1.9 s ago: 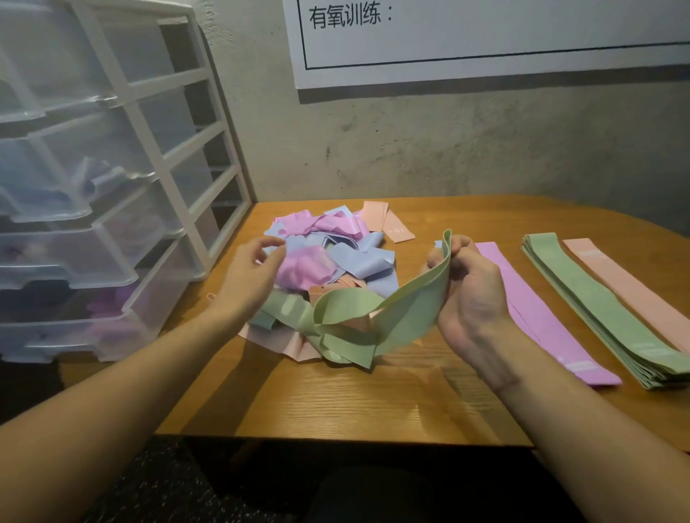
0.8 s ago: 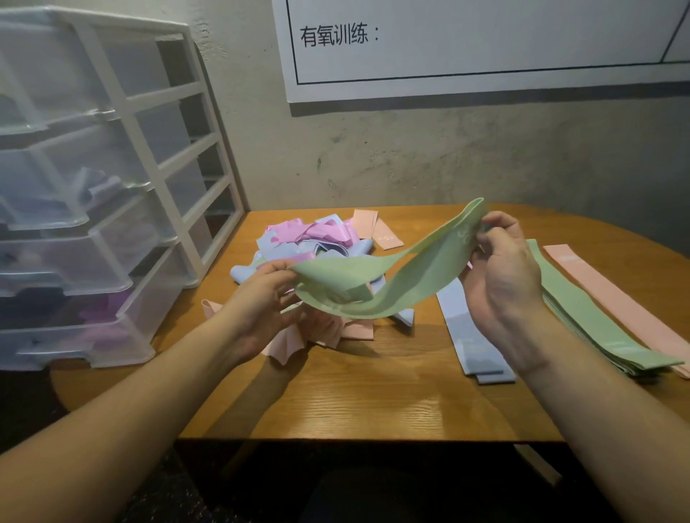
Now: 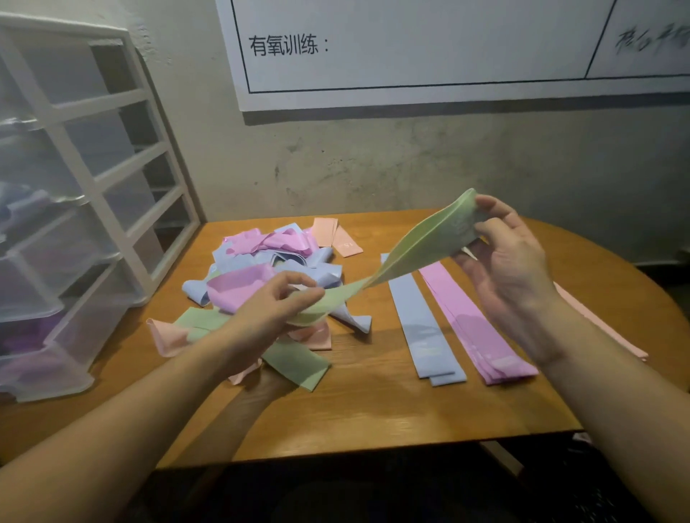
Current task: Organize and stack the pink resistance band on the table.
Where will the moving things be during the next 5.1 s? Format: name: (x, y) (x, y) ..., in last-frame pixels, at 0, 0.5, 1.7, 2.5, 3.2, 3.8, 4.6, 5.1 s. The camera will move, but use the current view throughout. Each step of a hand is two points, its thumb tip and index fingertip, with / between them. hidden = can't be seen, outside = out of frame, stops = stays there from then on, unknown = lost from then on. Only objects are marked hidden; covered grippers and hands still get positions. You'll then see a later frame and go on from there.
green resistance band: (397, 262) (427, 262) (480, 249) (516, 300) (520, 299) (526, 303) (527, 305) (515, 292)
left hand: (326, 290)/(320, 290) (359, 273)/(361, 288) (430, 194)/(435, 184) (481, 248)/(485, 237) (474, 248)/(484, 240) (489, 293)/(539, 279) (493, 290)/(533, 284) (430, 293)/(444, 277)
right hand: (470, 229)/(469, 201) (475, 213)/(473, 189) (507, 287)/(499, 281) (561, 321)/(556, 315) (548, 340)/(549, 315) (548, 345)/(548, 321) (546, 348)/(555, 325) (503, 321)/(496, 300)

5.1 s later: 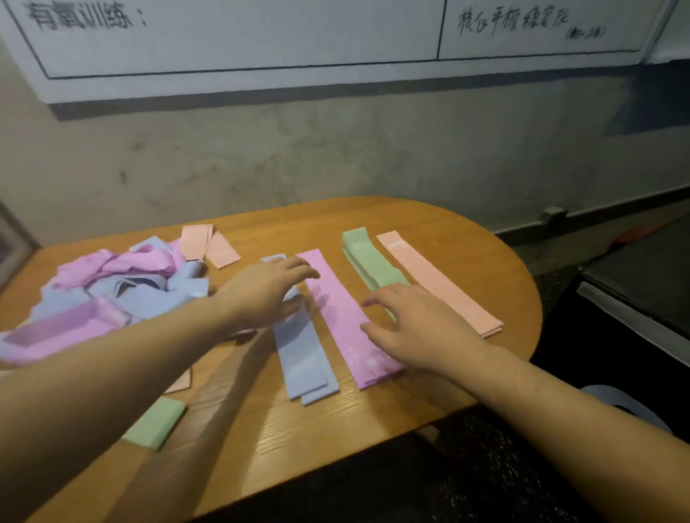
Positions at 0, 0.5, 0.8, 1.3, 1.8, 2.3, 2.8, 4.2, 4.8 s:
green resistance band: (154, 423) (154, 423) (154, 423) (119, 392) (136, 411) (150, 399) (171, 367) (165, 361) (172, 340)
left hand: (299, 299)/(314, 278) (106, 377)/(121, 354) (21, 401)/(27, 381) (72, 427)/(69, 412) (65, 420)/(83, 411) (102, 411)/(100, 394) (139, 354)/(138, 358) (108, 323)/(114, 316) (112, 310)/(122, 291)
right hand: (360, 322)/(357, 298) (202, 338)/(194, 332) (111, 386)/(98, 375) (87, 413)/(108, 399) (90, 395)/(104, 405) (113, 358)/(126, 394) (176, 316)/(149, 350) (134, 365)/(148, 370) (171, 352)/(177, 337)

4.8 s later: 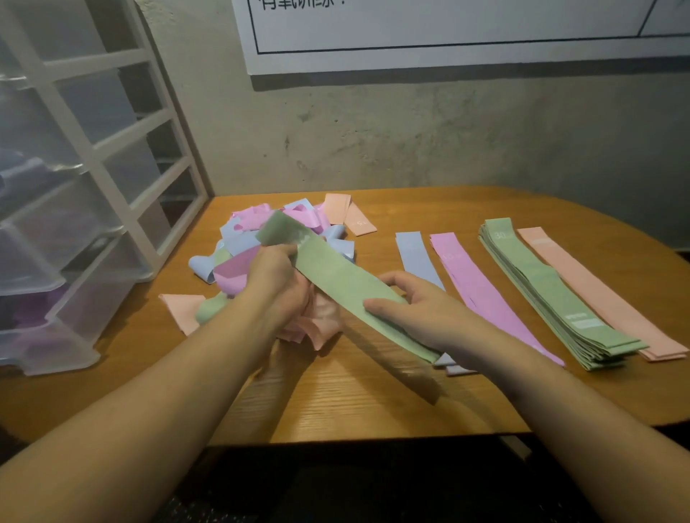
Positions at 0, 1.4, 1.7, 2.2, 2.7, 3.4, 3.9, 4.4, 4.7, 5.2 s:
green resistance band: (347, 287) (606, 259) (599, 259) (604, 265) (604, 266) (604, 261) (524, 264) stops
left hand: (301, 252)/(305, 239) (520, 219)/(516, 206) (509, 222)/(507, 210) (499, 228)/(494, 221) (498, 230)/(490, 219) (498, 227)/(488, 218) (457, 251)/(460, 246) (311, 291)/(317, 287) (252, 307)/(261, 302) (199, 297)/(195, 284)
right hand: (365, 295)/(364, 284) (572, 310)/(584, 279) (561, 296)/(571, 280) (563, 322)/(572, 293) (556, 338)/(562, 296) (556, 333)/(563, 294) (521, 302)/(519, 267) (406, 289)/(400, 268) (330, 295)/(324, 283) (223, 288)/(206, 272)

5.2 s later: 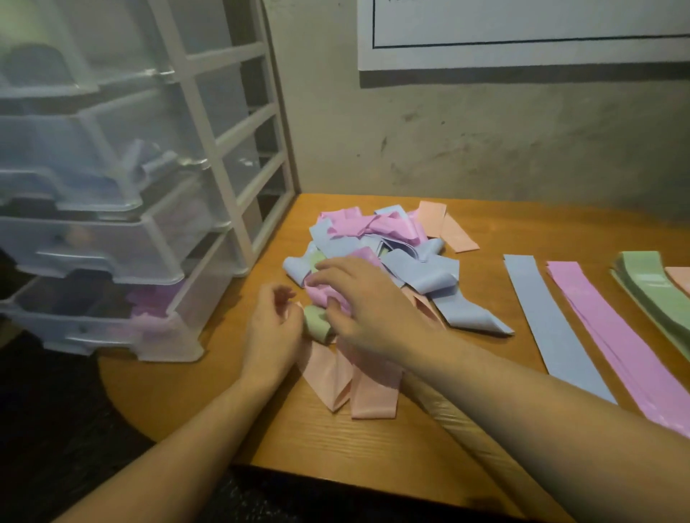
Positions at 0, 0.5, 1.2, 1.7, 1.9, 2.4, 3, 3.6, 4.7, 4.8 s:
green resistance band: (317, 321) (336, 297) (328, 294) (357, 292) (370, 298) (408, 326) (500, 289) (541, 337) outside outside
pink resistance band: (336, 283) (389, 274) (370, 276) (366, 295) (349, 332) (355, 339) (358, 345) (360, 412) stops
left hand: (295, 305)/(293, 290) (338, 318)/(322, 323) (309, 298)/(313, 293) (351, 265)/(365, 253) (364, 270)/(359, 260) (360, 337)/(372, 286) (397, 193)/(423, 183) (495, 185)/(504, 190) outside outside
right hand: (330, 303)/(312, 282) (355, 306)/(347, 300) (365, 323)/(356, 306) (345, 302)/(337, 241) (349, 308)/(355, 273) (390, 309)/(403, 308) (485, 231)/(453, 254) (531, 196)/(525, 208) outside outside

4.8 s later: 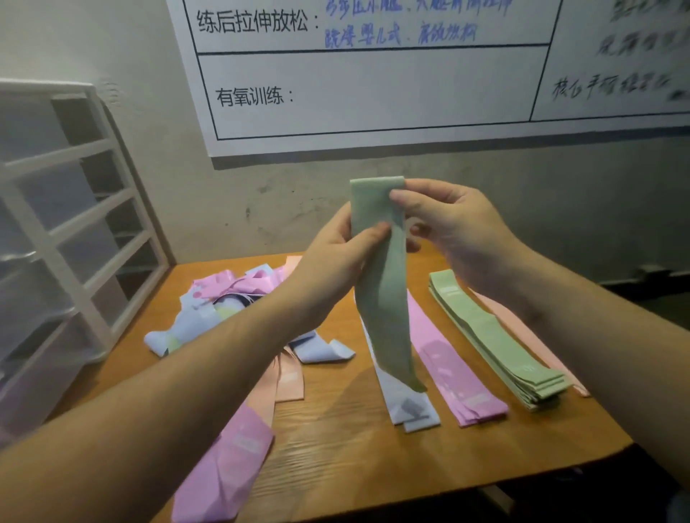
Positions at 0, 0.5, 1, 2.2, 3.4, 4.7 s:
green resistance band: (384, 286) (455, 253) (490, 274) (476, 333) (481, 317) (481, 317)
green resistance band: (226, 313) (226, 313) (226, 313) (226, 313) (226, 313) (137, 364)
left hand: (385, 223)/(394, 205) (448, 197)/(459, 184) (458, 214)/(461, 206) (439, 275)/(439, 265) (381, 333)/(377, 334) (188, 380)/(195, 373)
right hand: (394, 196)/(383, 191) (500, 224)/(444, 259) (534, 307)/(523, 306) (527, 357)/(519, 348) (446, 350)/(438, 349) (212, 365)/(197, 356)

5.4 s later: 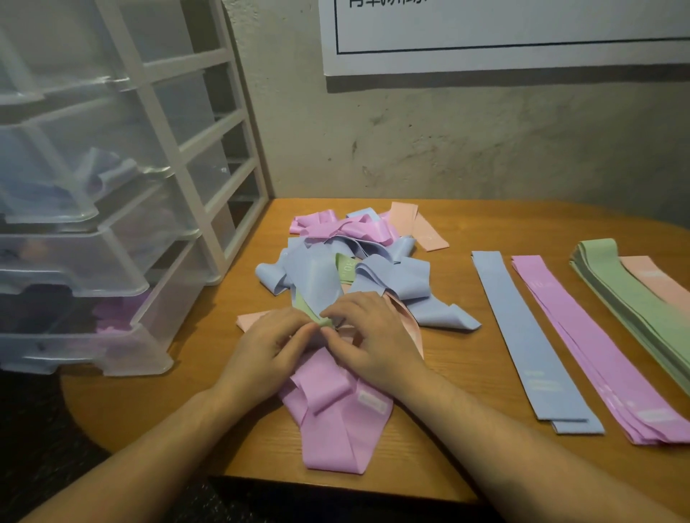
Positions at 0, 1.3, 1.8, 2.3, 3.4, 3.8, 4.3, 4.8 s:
green resistance band: (316, 312) (402, 279) (499, 283) (576, 329) outside outside outside (687, 320)
left hand: (312, 322)/(320, 333) (363, 290)/(371, 285) (500, 221)/(488, 188) (563, 157)/(540, 180) (685, 162)/(687, 175) (645, 204)/(651, 189) (616, 230)/(616, 218) (604, 246)/(600, 238)
right hand: (324, 326)/(324, 315) (413, 234)/(414, 226) (521, 179)/(525, 167) (580, 188)/(549, 175) outside outside outside outside

